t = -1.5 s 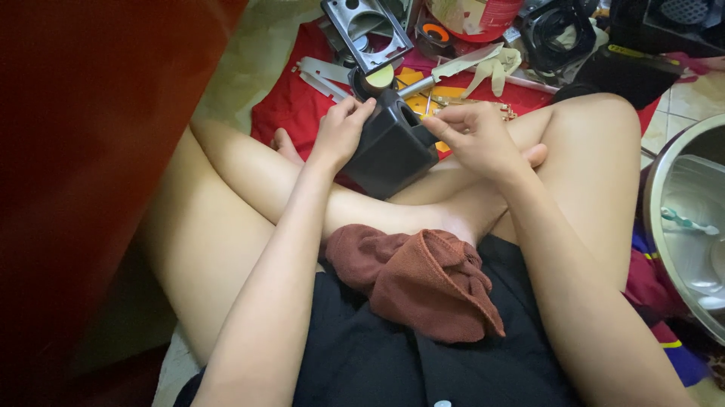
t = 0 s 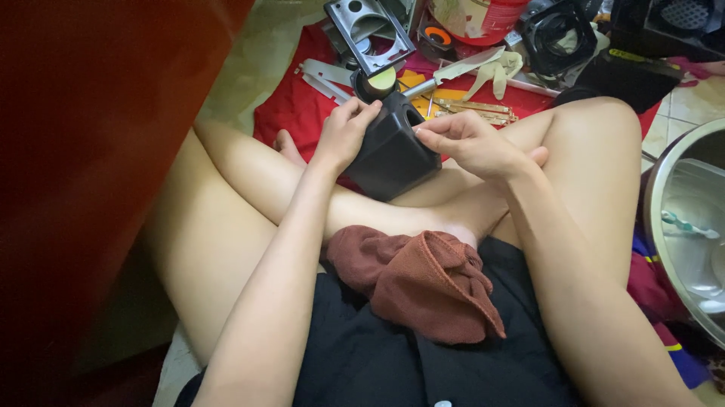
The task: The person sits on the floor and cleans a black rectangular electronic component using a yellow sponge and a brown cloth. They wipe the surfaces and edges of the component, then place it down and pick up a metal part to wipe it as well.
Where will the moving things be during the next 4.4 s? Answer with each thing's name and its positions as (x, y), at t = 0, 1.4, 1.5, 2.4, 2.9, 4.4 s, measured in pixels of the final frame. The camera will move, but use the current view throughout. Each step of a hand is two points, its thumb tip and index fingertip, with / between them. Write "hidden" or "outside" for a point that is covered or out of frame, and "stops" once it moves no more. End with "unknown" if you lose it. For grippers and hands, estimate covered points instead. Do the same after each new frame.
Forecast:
left hand: (379, 103)/(376, 118) (377, 101)/(377, 115) (378, 102)/(377, 117) (380, 101)/(378, 116) (387, 104)/(379, 102) (405, 120)/(388, 101)
right hand: (420, 133)/(403, 139) (422, 132)/(424, 131) (422, 118)/(418, 123) (431, 103)/(424, 128) (422, 103)/(412, 124) (448, 101)/(438, 109)

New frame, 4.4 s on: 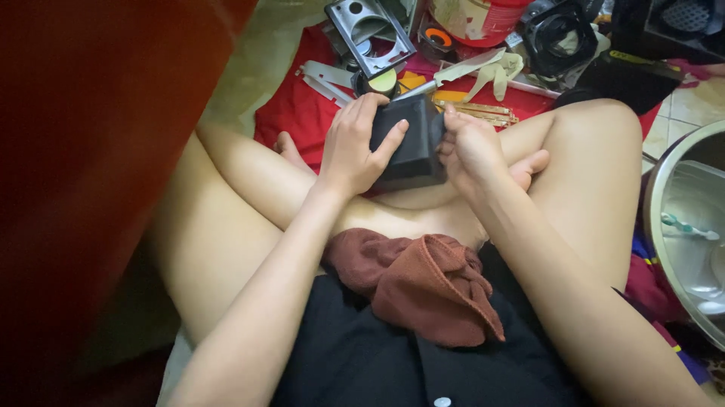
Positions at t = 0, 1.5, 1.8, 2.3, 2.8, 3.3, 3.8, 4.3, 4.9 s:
black plastic speaker casing: (403, 142) (544, 16) outside outside outside (539, 45) (548, 39) (538, 67) (480, 105)
yellow and dark abrasive pad: (437, 128) (608, 7) outside outside outside hidden hidden hidden hidden
left hand: (406, 125)/(389, 105) outside/(493, 0) outside outside outside (515, 10)/(498, 14) (515, 18)/(498, 22) (486, 68)/(469, 56) (449, 108)/(430, 117)
right hand: (450, 104)/(439, 112) outside outside outside outside (613, 34)/(588, 43) (634, 19)/(606, 25) (603, 78)/(576, 82) (541, 84)/(525, 81)

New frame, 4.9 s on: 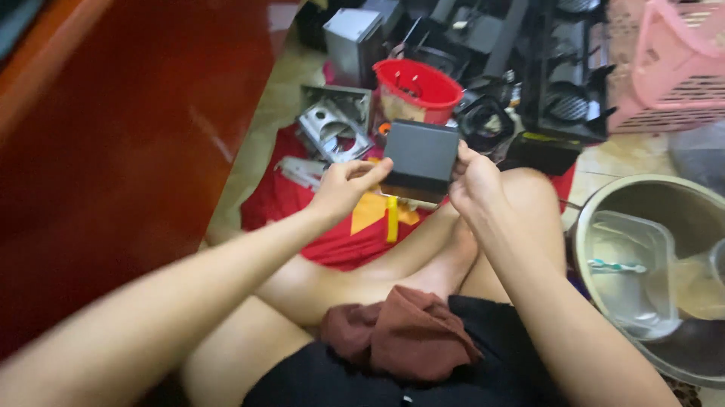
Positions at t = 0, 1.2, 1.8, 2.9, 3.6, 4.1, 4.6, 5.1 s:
black plastic speaker casing: (419, 159) (334, 237) (345, 236) (344, 227) (345, 225) (344, 219) (344, 225) (343, 224)
yellow and dark abrasive pad: hidden (328, 217) (352, 223) (358, 226) (355, 230) (361, 218) (353, 233) (356, 226)
left hand: (393, 167)/(382, 172) (299, 208)/(324, 209) (336, 204)/(333, 215) (348, 218)/(333, 217) (353, 216)/(336, 215) (338, 204)/(323, 209) (321, 208)/(321, 206) (320, 208)/(322, 206)
right hand: (462, 140)/(451, 138) (325, 239)/(321, 226) (352, 231)/(384, 195) (355, 234)/(364, 211) (355, 218)/(364, 209) (367, 206)/(371, 202) (348, 225)/(365, 207) (358, 215)/(373, 204)

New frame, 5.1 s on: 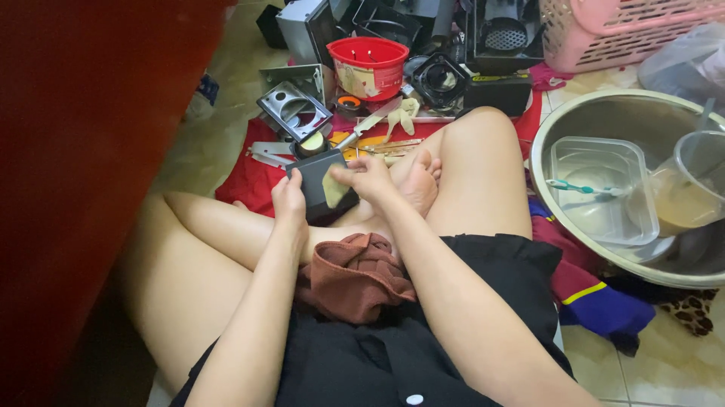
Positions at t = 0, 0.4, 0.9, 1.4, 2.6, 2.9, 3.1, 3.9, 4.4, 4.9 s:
yellow and dark abrasive pad: (334, 187) (335, 180) (335, 186) (334, 184) (320, 182) (320, 180) (326, 166) (321, 188) (324, 179) (322, 180)
left hand: (294, 169)/(300, 172) (294, 168)/(302, 172) (296, 168)/(303, 173) (332, 167)/(315, 168) (295, 158)/(305, 166) (294, 158)/(306, 166) (292, 158)/(304, 167) (292, 158)/(303, 167) (314, 166)/(308, 172) (322, 177)/(311, 176)

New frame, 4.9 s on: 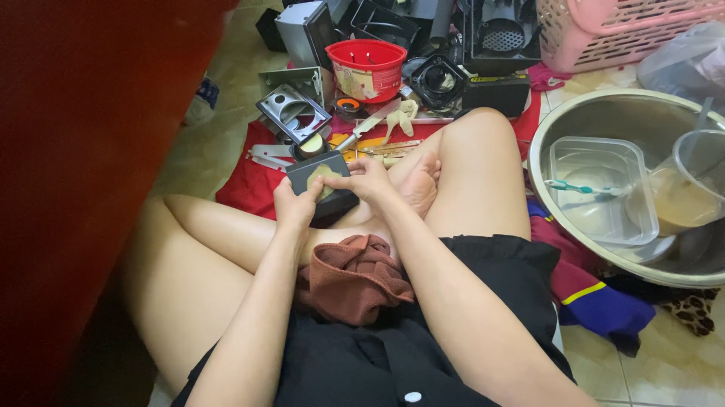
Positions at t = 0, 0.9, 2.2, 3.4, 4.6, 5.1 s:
black plastic speaker casing: (322, 185) (327, 184) (323, 188) (327, 186) (326, 171) (327, 171)
yellow and dark abrasive pad: (322, 181) (330, 163) (332, 183) (331, 164) (358, 145) (355, 154)
left hand: (321, 177)/(310, 177) (301, 158)/(312, 177) (285, 151)/(298, 168) (349, 191)/(326, 173) (335, 207)/(350, 193) (338, 206)/(345, 193)
right hand: (326, 181)/(345, 168) (336, 153)/(346, 166) (327, 164)/(343, 172) (330, 151)/(346, 169) (360, 132)/(362, 158) (363, 138)/(360, 155)

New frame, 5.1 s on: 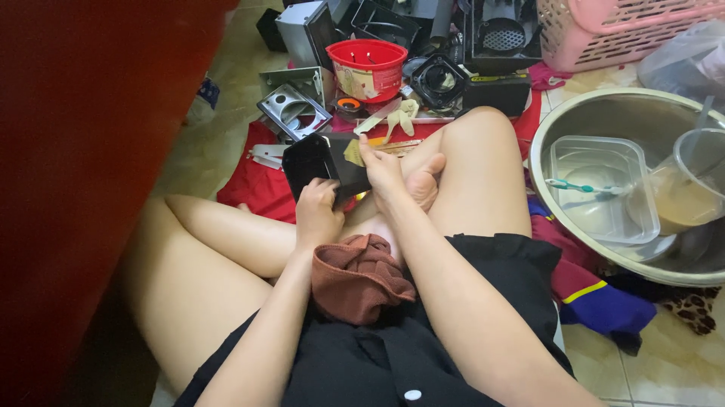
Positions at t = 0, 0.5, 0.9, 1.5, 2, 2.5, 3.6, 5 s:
black plastic speaker casing: (326, 170) (327, 167) (326, 166) (319, 167) (308, 154) (307, 148) (318, 172) (314, 165)
yellow and dark abrasive pad: (355, 153) (351, 153) (353, 156) (376, 162) (365, 152) (353, 139) hidden hidden
brown cloth: (361, 278) (361, 278) (361, 278) (361, 278) (361, 278) (360, 235) (323, 157) (334, 149)
left hand: (338, 205)/(345, 192) (349, 200)/(344, 198) (345, 200)/(342, 197) (336, 203)/(328, 195) (324, 185)/(319, 160) (331, 217)/(338, 193) (320, 194)/(306, 154) (325, 192)/(303, 131)
right hand: (362, 137)/(359, 154) (354, 137)/(360, 152) (353, 140)/(358, 150) (373, 146)/(375, 145) (375, 139)/(368, 92) (340, 151)/(336, 173) (322, 162)/(322, 154) (318, 140)/(314, 133)

